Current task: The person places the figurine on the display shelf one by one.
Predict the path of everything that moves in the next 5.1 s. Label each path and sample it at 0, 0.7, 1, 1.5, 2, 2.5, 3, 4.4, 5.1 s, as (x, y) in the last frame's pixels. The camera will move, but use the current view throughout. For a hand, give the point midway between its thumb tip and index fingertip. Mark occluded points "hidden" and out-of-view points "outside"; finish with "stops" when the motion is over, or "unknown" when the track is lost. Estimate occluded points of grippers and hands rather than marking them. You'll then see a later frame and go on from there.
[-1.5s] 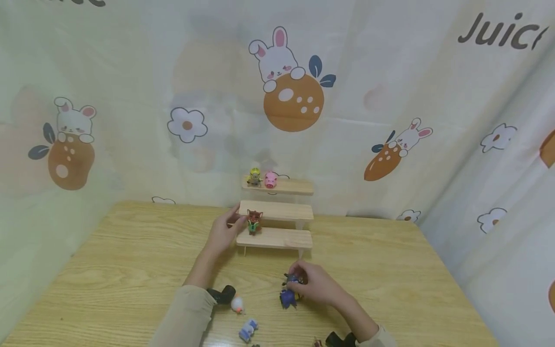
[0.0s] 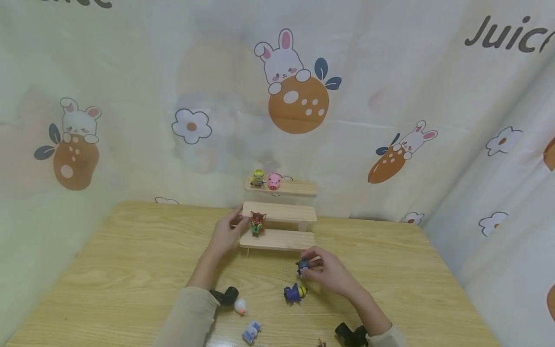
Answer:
dark-hooded Kuromi figurine: (303, 267) (300, 202) (295, 181) (290, 181) stops
yellow Pikachu figurine with white hat: hidden hidden hidden hidden hidden hidden hidden outside (292, 315)
right hand: (309, 262) (309, 199) (304, 178) (299, 176) (297, 175) (296, 175) (302, 182) outside (290, 316)

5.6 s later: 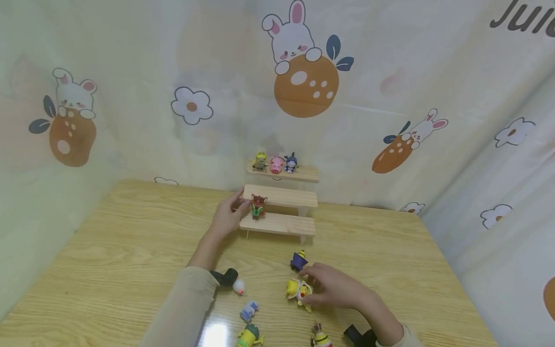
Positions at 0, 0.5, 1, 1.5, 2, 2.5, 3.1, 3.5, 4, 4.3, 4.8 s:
yellow Pikachu figurine with white hat: (299, 291) (299, 289) (304, 282) (306, 279) (307, 269) (315, 246) (320, 168) (316, 163) stops
right hand: (306, 285) (307, 288) (309, 280) (309, 272) (312, 265) (321, 242) (328, 169) (323, 162) stops

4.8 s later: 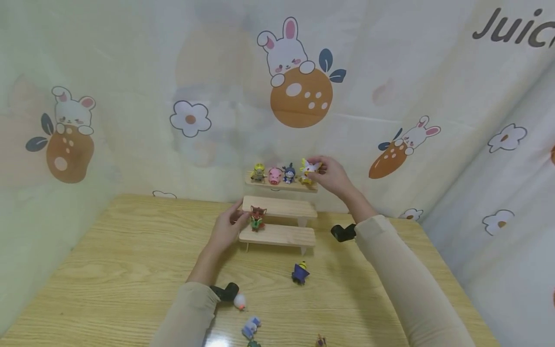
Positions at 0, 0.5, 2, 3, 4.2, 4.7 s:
right hand: (316, 169) (316, 167) (307, 257) (300, 270) (302, 270) (303, 263)

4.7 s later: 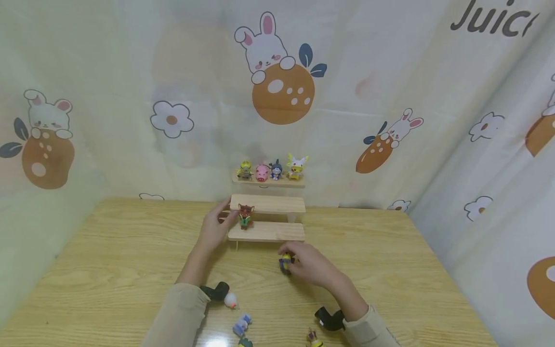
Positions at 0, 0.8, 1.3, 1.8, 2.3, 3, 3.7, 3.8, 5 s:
minion figurine in a dark blue cape: (286, 262) (288, 262) (289, 258) (288, 225) (256, 188) (242, 196) stops
right hand: (292, 259) (295, 257) (297, 249) (296, 220) (264, 187) (250, 190) stops

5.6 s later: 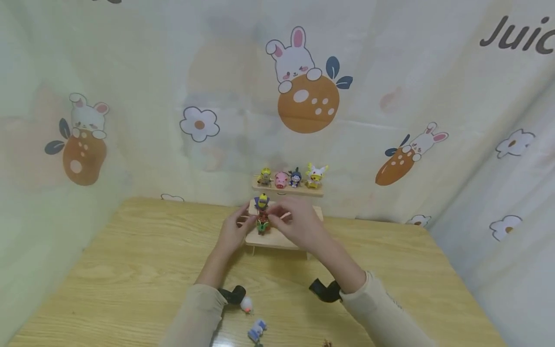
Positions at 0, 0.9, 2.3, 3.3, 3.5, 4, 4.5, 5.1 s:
yellow and green minion figurine: hidden hidden (303, 303) (309, 284) (310, 283) (311, 280) stops
right hand: (276, 216) outside (309, 301) (314, 278) (316, 279) (317, 275) stops

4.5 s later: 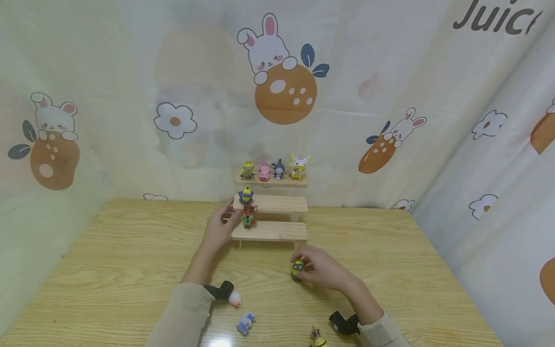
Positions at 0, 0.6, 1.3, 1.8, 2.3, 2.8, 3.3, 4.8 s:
yellow and green minion figurine: (298, 270) (298, 268) (296, 257) (279, 205) (266, 196) stops
right hand: (302, 266) (303, 264) (302, 251) (287, 201) (275, 192) (273, 194) (271, 195) (277, 197)

